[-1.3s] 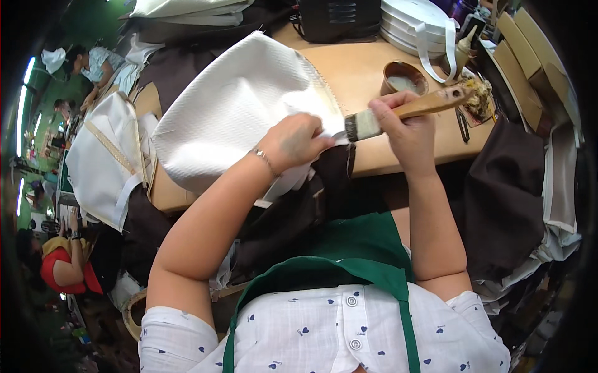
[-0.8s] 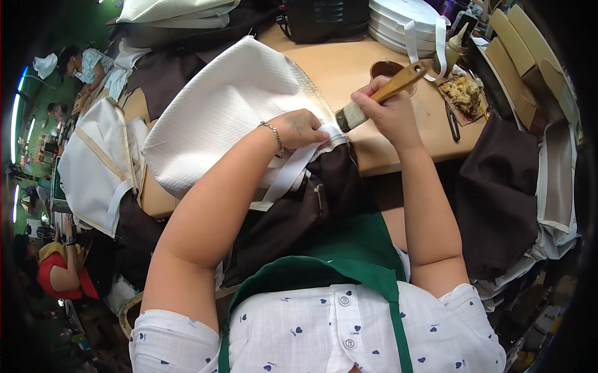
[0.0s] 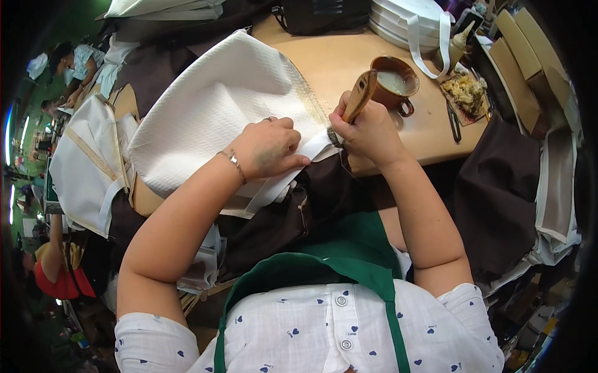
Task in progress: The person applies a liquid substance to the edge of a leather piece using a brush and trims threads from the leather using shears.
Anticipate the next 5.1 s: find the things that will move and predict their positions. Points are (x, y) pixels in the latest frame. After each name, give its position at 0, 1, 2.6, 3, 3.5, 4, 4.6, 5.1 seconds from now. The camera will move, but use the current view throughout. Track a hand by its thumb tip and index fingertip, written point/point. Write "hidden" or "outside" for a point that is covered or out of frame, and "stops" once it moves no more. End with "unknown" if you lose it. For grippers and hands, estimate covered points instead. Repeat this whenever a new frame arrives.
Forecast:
wooden-handled brush: (352, 109) (381, 90) (395, 30) (460, 22) (381, 111) (372, 106) (357, 88) (333, 78)
left hand: (307, 160)/(289, 148) (301, 148)/(288, 145) (303, 149)/(292, 145) (311, 144)/(293, 144) stops
right hand: (334, 115)/(343, 114) (360, 90)/(370, 94) (401, 53)/(405, 44) (445, 37)/(450, 34) (354, 119)/(356, 118) (348, 114)/(351, 112) (337, 103)/(339, 102) (320, 91)/(324, 89)

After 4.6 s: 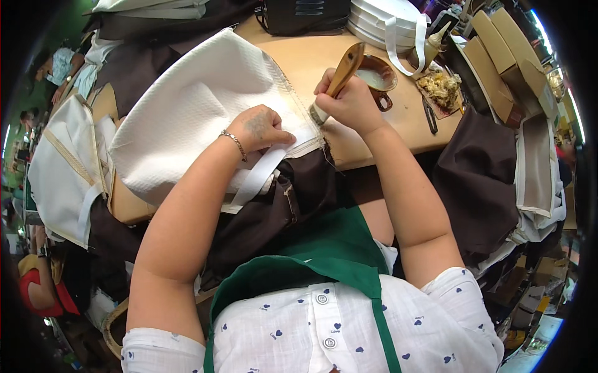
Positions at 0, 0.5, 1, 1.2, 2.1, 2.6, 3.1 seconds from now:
wooden-handled brush: (336, 85) (313, 76) (340, 94) (333, 110) (330, 73) (313, 65) (298, 53)
right hand: (317, 100)/(319, 98) (301, 88)/(305, 86) (318, 104)/(325, 103) (319, 117)/(326, 116) (313, 86)/(315, 84) (300, 79)/(303, 77) (284, 65)/(287, 62)

